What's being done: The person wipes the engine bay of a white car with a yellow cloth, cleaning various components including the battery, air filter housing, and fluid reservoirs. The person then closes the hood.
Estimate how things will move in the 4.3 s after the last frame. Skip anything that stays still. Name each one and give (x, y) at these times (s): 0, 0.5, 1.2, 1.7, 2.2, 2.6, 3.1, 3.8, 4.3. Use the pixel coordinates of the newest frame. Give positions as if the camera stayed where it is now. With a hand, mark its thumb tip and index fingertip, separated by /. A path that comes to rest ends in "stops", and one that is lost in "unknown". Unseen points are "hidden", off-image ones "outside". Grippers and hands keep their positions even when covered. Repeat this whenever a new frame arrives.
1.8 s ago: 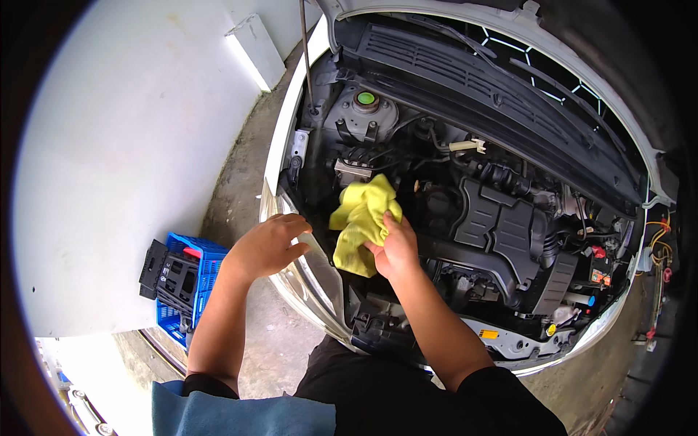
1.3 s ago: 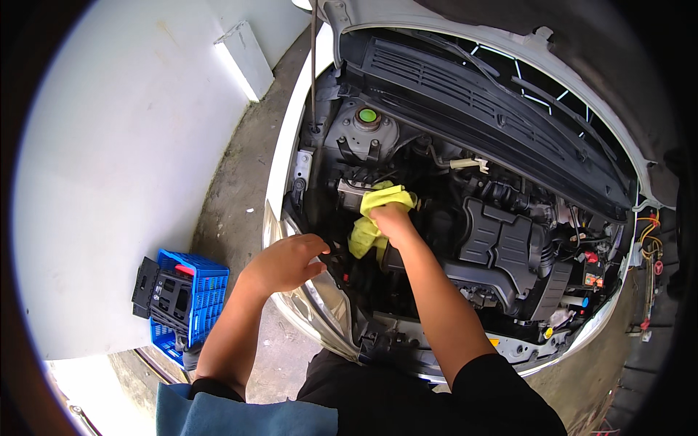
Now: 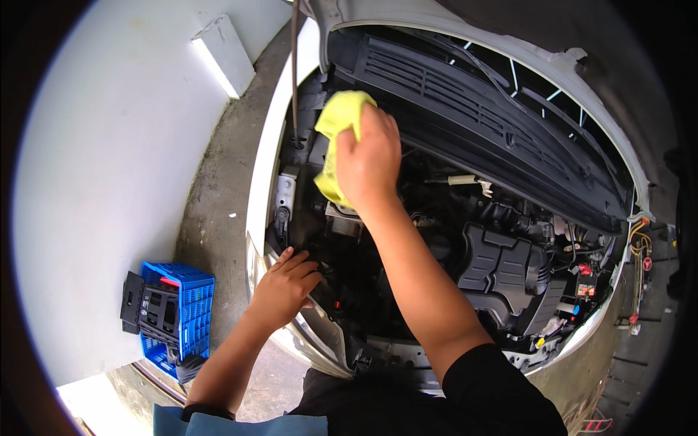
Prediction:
yellow cloth: (338, 136) (329, 107) (361, 159) (448, 222) (537, 247) (527, 202) (538, 207) (514, 190) (496, 179)
left hand: (308, 305)/(317, 276) (296, 310)/(310, 279) (285, 301)/(295, 264) (283, 298)/(294, 261) (413, 300)/(434, 274) (528, 243)/(523, 202) (527, 241)/(520, 196) (522, 222)/(512, 190) (520, 220)/(504, 191)
right hand: (336, 129)/(342, 122) (308, 119)/(310, 100) (344, 165)/(366, 139) (504, 232)/(500, 220) (535, 245)/(535, 230) (516, 185)/(512, 168) (515, 180)/(513, 163) (510, 172)/(512, 154) (511, 172)/(510, 155)

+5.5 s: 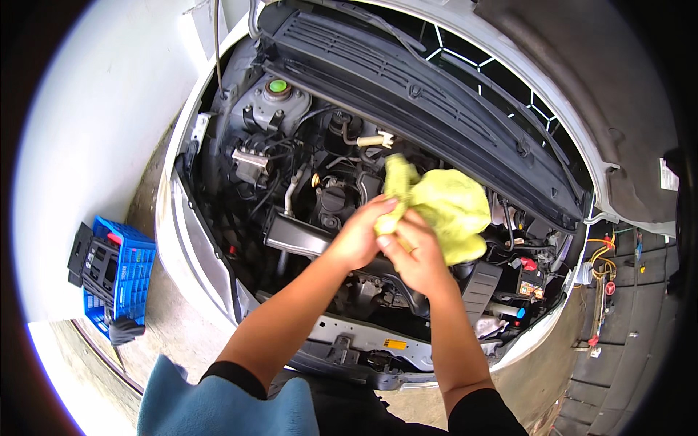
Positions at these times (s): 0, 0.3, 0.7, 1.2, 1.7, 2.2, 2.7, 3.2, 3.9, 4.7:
yellow cloth: (438, 210) (308, 156) (355, 157) (337, 145) (344, 185) (469, 330) (505, 275) (489, 265) (515, 236) (503, 229)
left hand: (384, 196)/(404, 198) (295, 136)/(317, 130) (376, 136)/(379, 139) (385, 128)/(384, 126) (343, 173)/(362, 177) (465, 319)/(464, 310) (444, 238)/(444, 210) (447, 241)/(446, 213) stops
right hand: (387, 237)/(384, 221) (403, 222)/(403, 206) (427, 238)/(425, 227) (419, 229)/(420, 218) (424, 278)/(419, 264) (480, 322)/(464, 310) (497, 287)/(499, 277) (471, 278)/(469, 271) (504, 217)/(509, 205) (508, 192)/(498, 193)

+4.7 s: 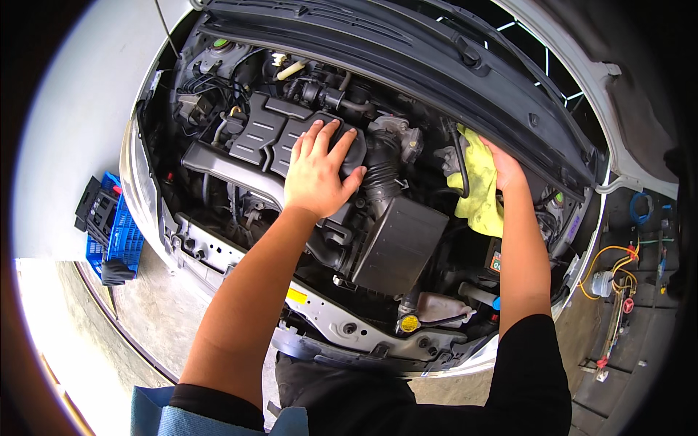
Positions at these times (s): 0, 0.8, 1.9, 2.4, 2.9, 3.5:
yellow cloth: (478, 183) (450, 183) (423, 177) (429, 147) (436, 152) (441, 151)
right hand: (481, 133)/(469, 137) (447, 161)/(438, 163) (425, 152)/(420, 152) (418, 139)/(422, 133) (417, 141)/(424, 138) (427, 139)/(433, 135)

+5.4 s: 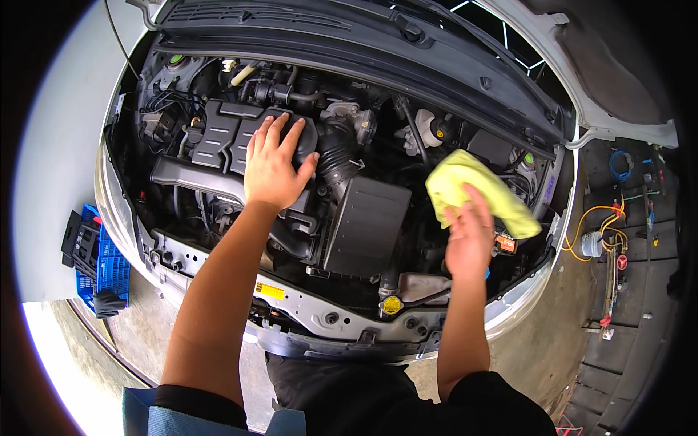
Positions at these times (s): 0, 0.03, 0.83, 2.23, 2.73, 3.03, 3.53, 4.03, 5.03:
yellow cloth: (476, 193) (459, 191) (390, 146) (404, 161) (411, 159) (407, 155) (429, 177) (432, 161) (400, 161)
right hand: (482, 205)/(483, 192) (455, 207)/(452, 193) (404, 147)/(392, 144) (383, 149)/(384, 145) (407, 140)/(415, 138) (401, 144)/(406, 143) (419, 187)/(425, 189) (424, 122)/(414, 106) (395, 148)/(399, 143)

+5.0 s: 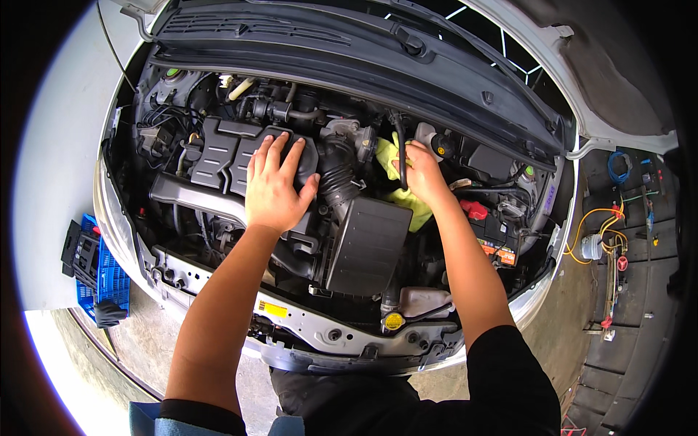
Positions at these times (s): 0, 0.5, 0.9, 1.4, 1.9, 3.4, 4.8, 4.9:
yellow cloth: (400, 180) (389, 165) (397, 165) (406, 170) (392, 158) (390, 162) (452, 168) (449, 169)
right hand: (396, 167)/(399, 162) (380, 136)/(377, 138) (415, 135)/(402, 133) (382, 108)/(386, 99) (374, 104)/(378, 94) (387, 140)/(395, 139) (442, 116)/(441, 114) (443, 112)/(438, 110)

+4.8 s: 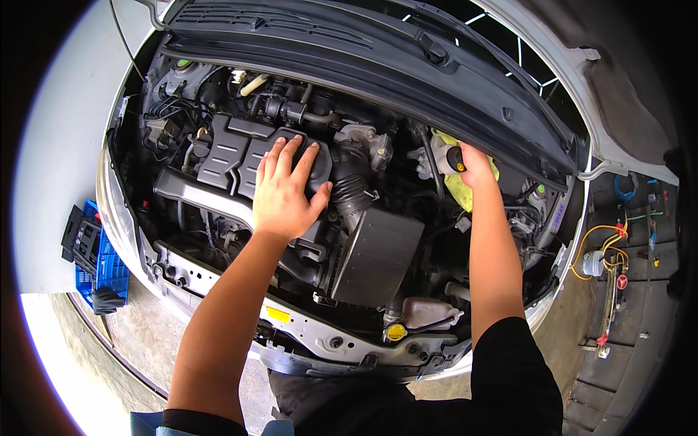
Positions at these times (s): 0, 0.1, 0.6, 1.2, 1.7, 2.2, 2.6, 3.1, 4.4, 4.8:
yellow cloth: (464, 180) (460, 181) (455, 185) (451, 183) (507, 251) (418, 226) (399, 266) (405, 285) (425, 277) (400, 287)
left hand: (324, 183)/(313, 145) (324, 184)/(313, 144) (322, 185)/(312, 145) (322, 180)/(312, 142) (319, 176)/(310, 139) (316, 175)/(308, 138) (321, 180)/(311, 142) (323, 182)/(313, 143) (206, 349)/(203, 333) (257, 353)/(259, 337)
right hand: (458, 126)/(457, 124) (458, 122)/(453, 119) (451, 114)/(453, 101) (457, 123)/(450, 119) (512, 268)/(511, 250) (397, 272)/(398, 264) (388, 250)/(382, 248) (401, 253)/(396, 248) (438, 276)/(442, 272) (380, 299)/(382, 294)

